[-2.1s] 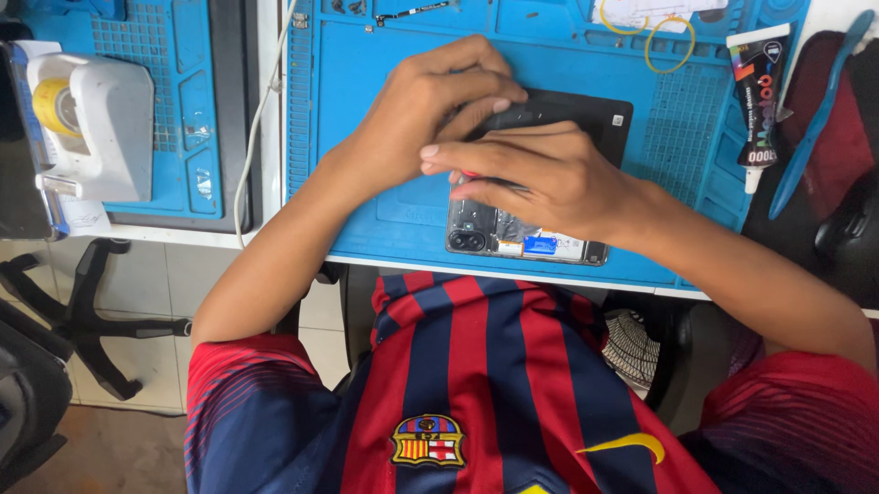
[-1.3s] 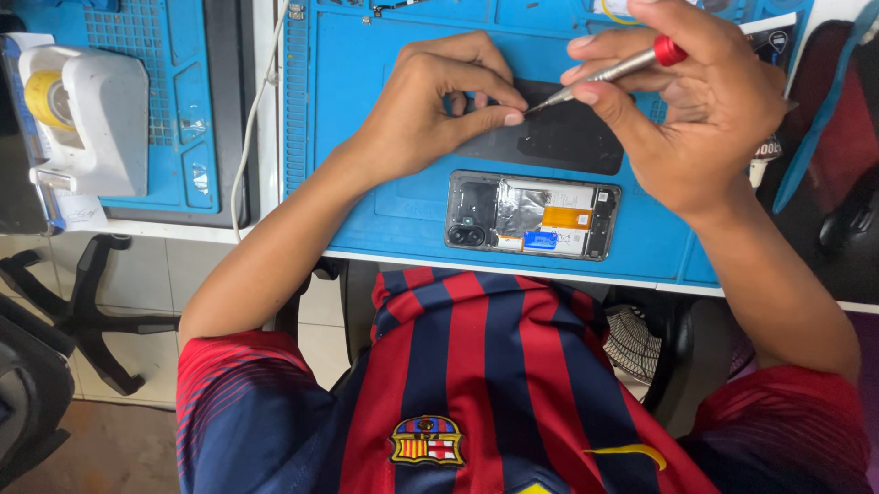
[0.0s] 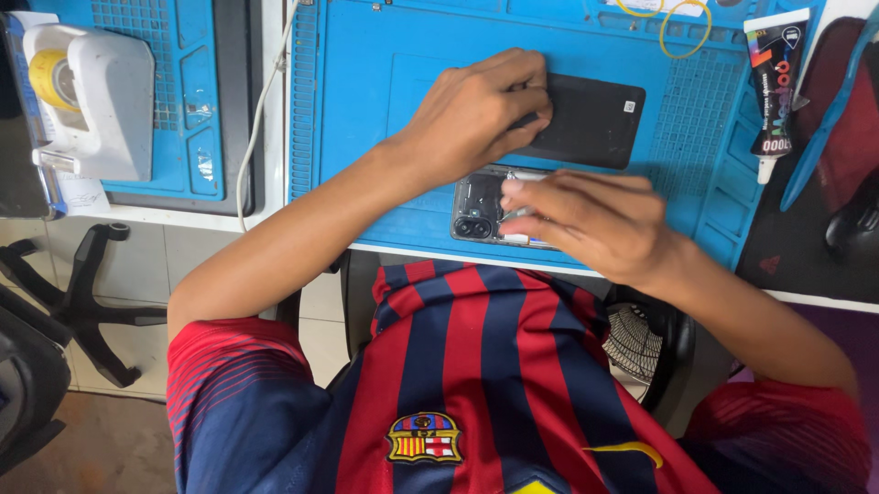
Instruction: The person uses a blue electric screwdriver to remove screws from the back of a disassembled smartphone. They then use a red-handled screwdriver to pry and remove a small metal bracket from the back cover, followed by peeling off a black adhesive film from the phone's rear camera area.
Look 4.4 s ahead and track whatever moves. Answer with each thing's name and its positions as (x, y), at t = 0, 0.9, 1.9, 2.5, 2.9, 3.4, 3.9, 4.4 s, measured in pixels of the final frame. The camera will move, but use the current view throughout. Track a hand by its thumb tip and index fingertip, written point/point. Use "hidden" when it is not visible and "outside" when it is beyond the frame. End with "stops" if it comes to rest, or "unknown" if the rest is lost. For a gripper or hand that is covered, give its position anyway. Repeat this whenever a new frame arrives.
red-capped precision screwdriver: (516, 210) hidden (516, 218) (519, 215) (521, 212) (519, 208) (556, 188) (531, 223)
left hand: (537, 132)/(536, 117) (533, 110)/(538, 99) (533, 110)/(530, 102) (520, 149)/(532, 141) (486, 207)/(511, 190) (484, 217)/(494, 207) (491, 219)/(509, 208) (529, 137)/(538, 123)
right hand: (504, 231)/(506, 184) (507, 248)/(476, 231) (513, 215)/(496, 186) (518, 207)/(498, 190) (515, 211)/(495, 186) (505, 226)/(496, 181) (536, 202)/(556, 150) (514, 235)/(517, 196)

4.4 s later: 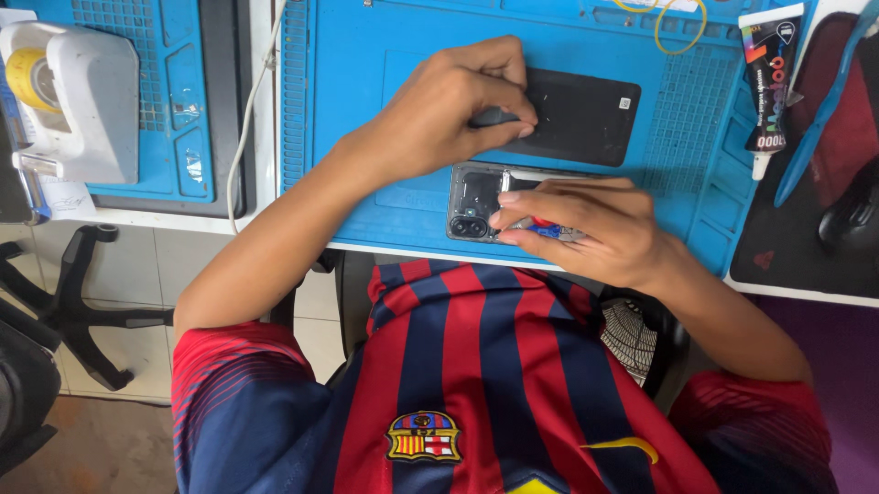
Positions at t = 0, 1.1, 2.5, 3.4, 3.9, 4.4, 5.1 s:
red-capped precision screwdriver: (525, 222) (501, 247) (502, 234) (513, 191) (480, 190) hidden hidden
left hand: (521, 136)/(529, 122) (521, 105)/(535, 91) (480, 266)/(497, 228) (448, 213)/(450, 197) (438, 152)/(439, 135) (499, 126)/(501, 118) (508, 97)/(526, 84)
right hand: (507, 234)/(510, 196) (502, 242)/(481, 227) (498, 225)/(483, 199) (495, 205)/(519, 155) (471, 199)/(474, 156) (447, 227)/(432, 201) (437, 223)/(422, 188)

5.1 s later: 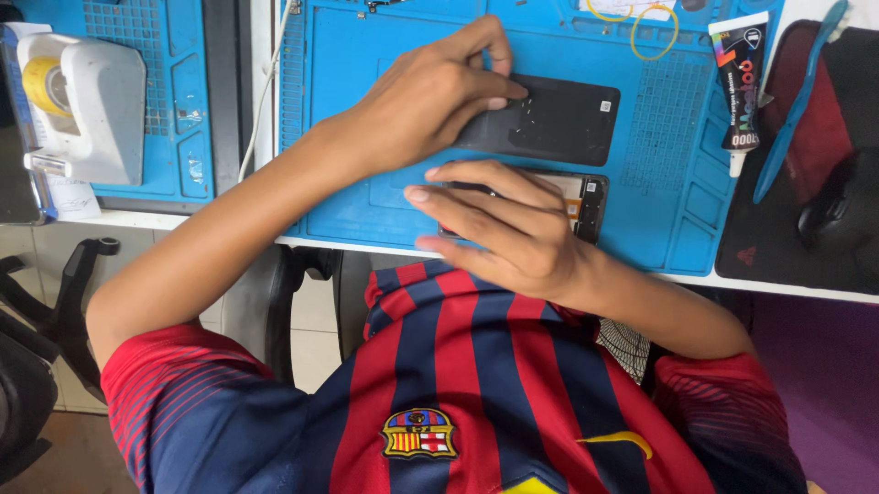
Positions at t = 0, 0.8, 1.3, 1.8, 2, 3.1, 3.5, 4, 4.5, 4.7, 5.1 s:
red-capped precision screwdriver: hidden (461, 205) (461, 194) (471, 192) (472, 188) (462, 205) (462, 207) (457, 210) (483, 172) (545, 139) (640, 105)
left hand: (501, 108)/(517, 96) (417, 101)/(430, 78) (424, 119)/(435, 108) (418, 117)/(436, 104) (424, 110)/(440, 89) (391, 92)/(432, 47) (375, 79)/(420, 55) (360, 81)/(400, 92) (443, 125)/(459, 120) (466, 164)/(476, 143) (515, 146)/(522, 132)
right hand: (434, 225)/(420, 190) (452, 195)/(435, 165) (454, 191)/(443, 160) (464, 185)/(442, 158) (461, 180)/(442, 154) (446, 201)/(434, 168) (439, 206)/(431, 176) (440, 208)/(426, 177) (471, 177)/(476, 124) (539, 130)/(579, 70) (651, 89)/(727, 34)

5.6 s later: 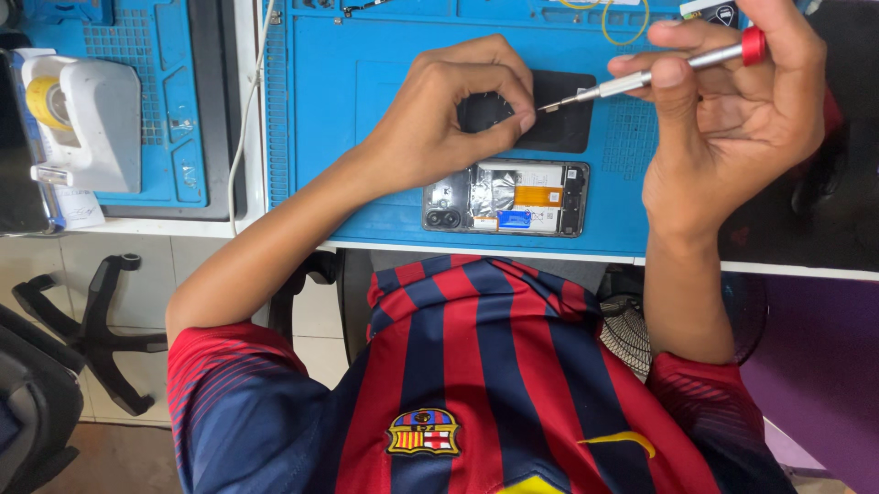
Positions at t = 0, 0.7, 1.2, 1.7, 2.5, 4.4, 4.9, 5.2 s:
opened smartphone: (505, 196) (505, 196) (507, 195) (506, 190) (502, 156) (475, 154) (480, 152) (483, 148)
red-capped precision screwdriver: (648, 78) (527, 172) (520, 173) (513, 174) (571, 203) (631, 128) stops
left hand: (520, 125)/(519, 117) (466, 111)/(464, 100) (428, 241)/(450, 137) (439, 237)/(455, 111) (432, 175)/(471, 68) (431, 80)/(570, 84) (437, 78)/(574, 98) (434, 80)/(569, 82)
right hand: (665, 57)/(742, 2) (510, 202)/(511, 153) (504, 253)/(499, 157) (502, 242)/(496, 135) (515, 234)/(551, 112) unknown

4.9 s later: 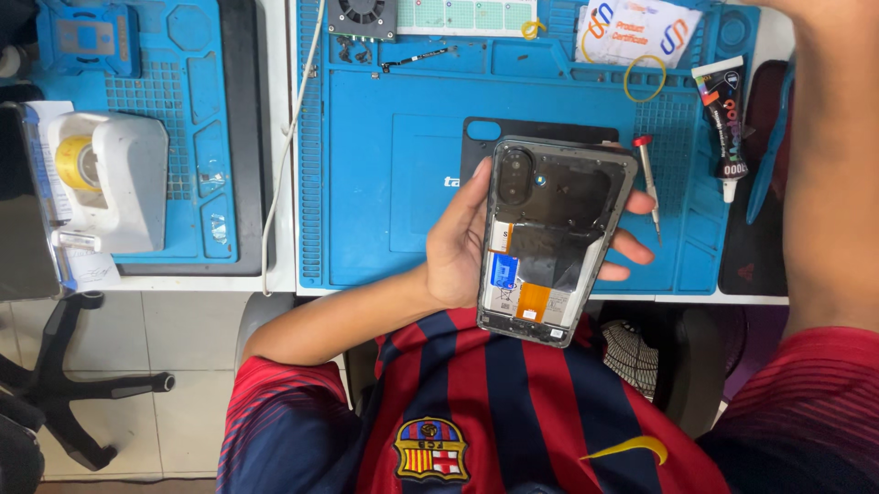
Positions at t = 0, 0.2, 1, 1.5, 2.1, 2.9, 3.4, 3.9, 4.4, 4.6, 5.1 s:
opened smartphone: (555, 240) (553, 234) (535, 223) (534, 221) (534, 223) (538, 227) (543, 233) (543, 233) (544, 228) stops
left hand: (487, 153)/(612, 172) (482, 153)/(605, 156) (466, 147)/(581, 142) (468, 149)/(581, 142) (469, 148)/(582, 144) (468, 149)/(588, 155) (474, 164)/(569, 143) (479, 165)/(566, 138) (486, 182)/(565, 138) (488, 188)/(565, 140) (493, 206)/(565, 154)

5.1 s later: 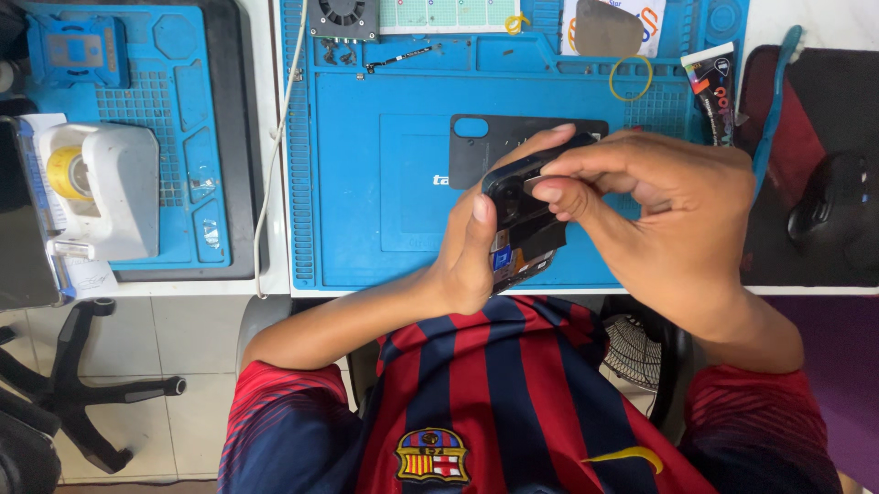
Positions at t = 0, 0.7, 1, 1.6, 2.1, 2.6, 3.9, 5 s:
opened smartphone: (532, 215) (527, 216) (530, 221) (542, 228) (549, 232) (553, 232) (550, 234) (526, 219)
left hand: (476, 199)/(552, 144) (474, 204)/(547, 141) (478, 208)/(557, 149) (503, 196)/(578, 179) (509, 205)/(585, 203) (513, 202)/(588, 211) (500, 204)/(592, 207) (454, 181)/(541, 144)
right hand: (545, 183)/(557, 159) (535, 173)/(550, 159) (536, 168)/(548, 156) (560, 171)/(545, 162) (561, 179)/(557, 163) (559, 188)/(561, 173) (553, 194)/(549, 181) (536, 190)/(553, 168)

